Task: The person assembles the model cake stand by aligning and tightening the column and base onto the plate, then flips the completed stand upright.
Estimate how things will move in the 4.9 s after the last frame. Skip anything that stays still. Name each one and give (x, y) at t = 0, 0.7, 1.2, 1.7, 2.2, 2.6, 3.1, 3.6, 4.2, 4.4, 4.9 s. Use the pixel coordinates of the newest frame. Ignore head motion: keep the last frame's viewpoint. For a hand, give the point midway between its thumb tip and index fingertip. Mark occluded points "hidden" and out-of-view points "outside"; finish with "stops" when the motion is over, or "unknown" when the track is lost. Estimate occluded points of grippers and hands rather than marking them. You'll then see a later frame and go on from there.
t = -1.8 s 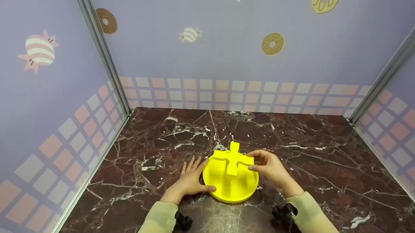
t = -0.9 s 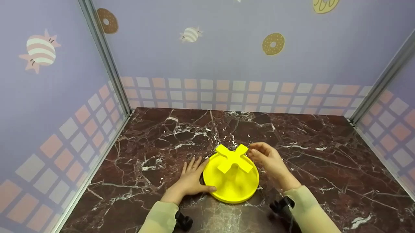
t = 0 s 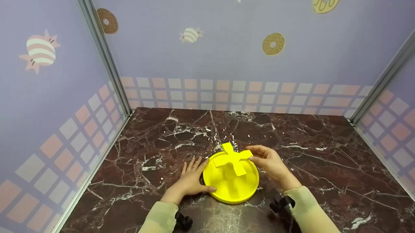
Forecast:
right hand: (245, 151) (244, 163) (245, 163) (243, 149) (243, 153) (243, 159) (243, 164) (248, 145) (242, 147) stops

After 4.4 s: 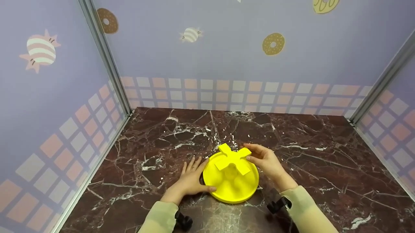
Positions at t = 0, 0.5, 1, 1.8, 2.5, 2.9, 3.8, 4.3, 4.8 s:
yellow cross-shaped base: (233, 157) (233, 157) (233, 158) (234, 157) (234, 157) (233, 157) (235, 146) (236, 131) (231, 129)
yellow round plate with column: (231, 179) (231, 179) (231, 179) (231, 179) (231, 179) (231, 179) (232, 171) (236, 160) (235, 154)
right hand: (242, 149) (240, 149) (240, 149) (242, 149) (252, 169) (251, 175) (253, 168) (260, 156) (258, 156)

